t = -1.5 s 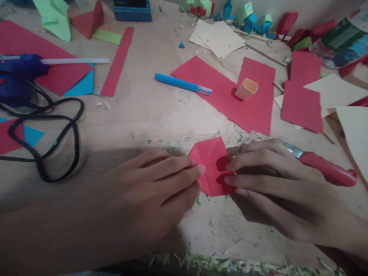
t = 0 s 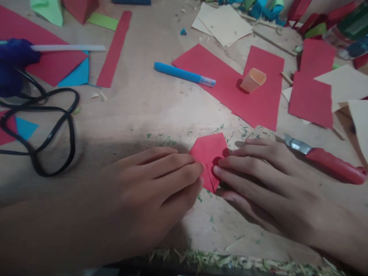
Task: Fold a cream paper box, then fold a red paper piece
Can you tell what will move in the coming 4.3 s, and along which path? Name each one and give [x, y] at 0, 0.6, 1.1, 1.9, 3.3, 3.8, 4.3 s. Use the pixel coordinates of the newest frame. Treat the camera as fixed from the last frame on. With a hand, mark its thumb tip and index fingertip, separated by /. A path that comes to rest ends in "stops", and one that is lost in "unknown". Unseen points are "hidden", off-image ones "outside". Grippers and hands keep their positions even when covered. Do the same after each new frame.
left hand: [186, 196]/[203, 184] [189, 207]/[214, 185] [197, 211]/[213, 183] [197, 211]/[208, 190] [189, 205]/[207, 188] [191, 199]/[202, 187] [193, 204]/[203, 187]
right hand: [223, 189]/[217, 173] [223, 187]/[215, 172] [226, 210]/[216, 191] [246, 154]/[234, 147] [227, 191]/[217, 173] [228, 194]/[217, 174] [229, 190]/[219, 170]

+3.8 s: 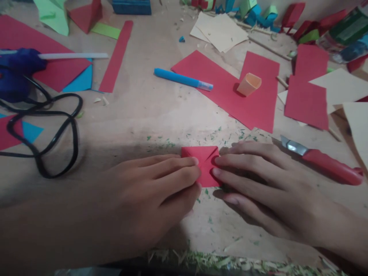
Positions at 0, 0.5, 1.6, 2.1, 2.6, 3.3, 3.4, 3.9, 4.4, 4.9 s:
small red origami paper: [204, 166] [205, 164] [204, 164] [203, 164] [204, 162] [272, 176] [302, 149] [281, 128] [254, 141] [249, 142]
left hand: [189, 199]/[201, 188] [191, 204]/[201, 188] [190, 203]/[201, 190] [186, 203]/[200, 192] [181, 191]/[207, 178] [211, 222]/[283, 214] unknown
right hand: [226, 195]/[215, 175] [227, 191]/[216, 171] [228, 176]/[216, 160] [239, 217]/[226, 207] [232, 178]/[218, 165] [263, 144]/[247, 144] [287, 126]/[275, 118] unknown

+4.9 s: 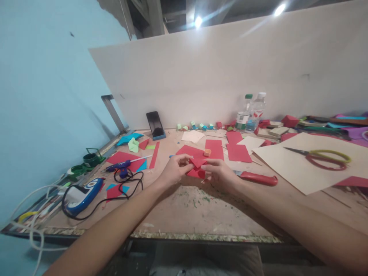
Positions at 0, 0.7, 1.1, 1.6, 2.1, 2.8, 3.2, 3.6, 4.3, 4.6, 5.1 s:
left hand: [196, 167]/[195, 164] [196, 165]/[195, 164] [198, 164]/[194, 162] [199, 162]/[195, 164] [199, 161]/[195, 165] [200, 164]/[195, 169] [199, 162]/[196, 169] [198, 164]/[197, 170] [200, 165]/[194, 170] [201, 165]/[194, 173] [203, 172]/[196, 177]
right hand: [197, 166]/[197, 168] [200, 168]/[194, 166] [203, 167]/[195, 162] [197, 165]/[199, 169] [197, 166]/[199, 169] [196, 165]/[197, 172] stops

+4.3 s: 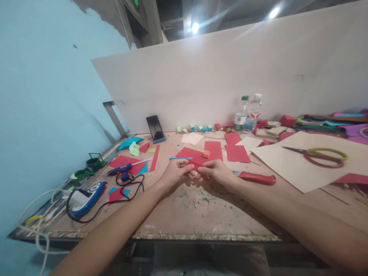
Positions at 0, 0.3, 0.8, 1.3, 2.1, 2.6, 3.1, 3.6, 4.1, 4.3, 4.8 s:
left hand: [199, 165]/[193, 171] [199, 165]/[193, 173] [201, 173]/[194, 178] [198, 167]/[194, 176] [197, 168]/[194, 177] [197, 167]/[195, 172] [194, 163]/[192, 169] [193, 160]/[189, 169] [193, 162]/[191, 162] [197, 167]/[193, 162] [197, 166]/[194, 165]
right hand: [194, 169]/[197, 176] [193, 172]/[197, 177] [195, 171]/[197, 175] [197, 166]/[198, 171] [197, 166]/[198, 173] [195, 172]/[197, 179] [196, 168]/[200, 177] [200, 164]/[203, 171] [199, 162]/[202, 167] [199, 162]/[200, 163] [194, 170]/[192, 166]

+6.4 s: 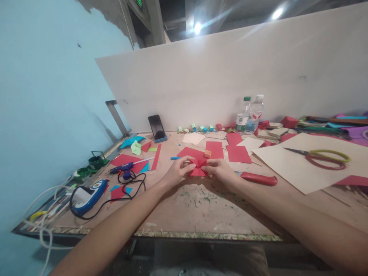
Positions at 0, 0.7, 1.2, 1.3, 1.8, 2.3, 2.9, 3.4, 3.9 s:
left hand: [199, 167]/[196, 164] [196, 168]/[197, 166] [196, 165]/[194, 163] [197, 166]/[194, 161] [199, 165]/[196, 168] [201, 167]/[197, 169] [199, 163]/[195, 168] [200, 164]/[197, 171] [200, 165]/[198, 172]
right hand: [200, 169]/[201, 172] [201, 168]/[196, 164] [204, 166]/[198, 163] [202, 165]/[197, 161] [195, 168]/[198, 172] stops

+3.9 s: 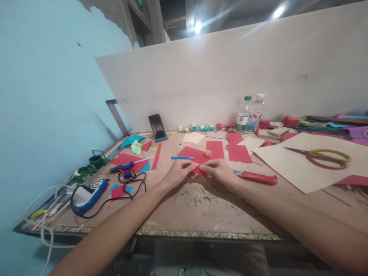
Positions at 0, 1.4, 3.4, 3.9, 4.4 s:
small red origami paper: [198, 170] [199, 170] [203, 219] [202, 216] [196, 213]
left hand: [200, 164]/[198, 171] [199, 166]/[196, 170] [201, 216]/[198, 230] [201, 222]/[196, 229] [201, 223]/[195, 229]
right hand: [198, 167]/[200, 173] [196, 167]/[200, 176] [208, 214]/[204, 227] [203, 222]/[213, 233] [202, 222]/[200, 213]

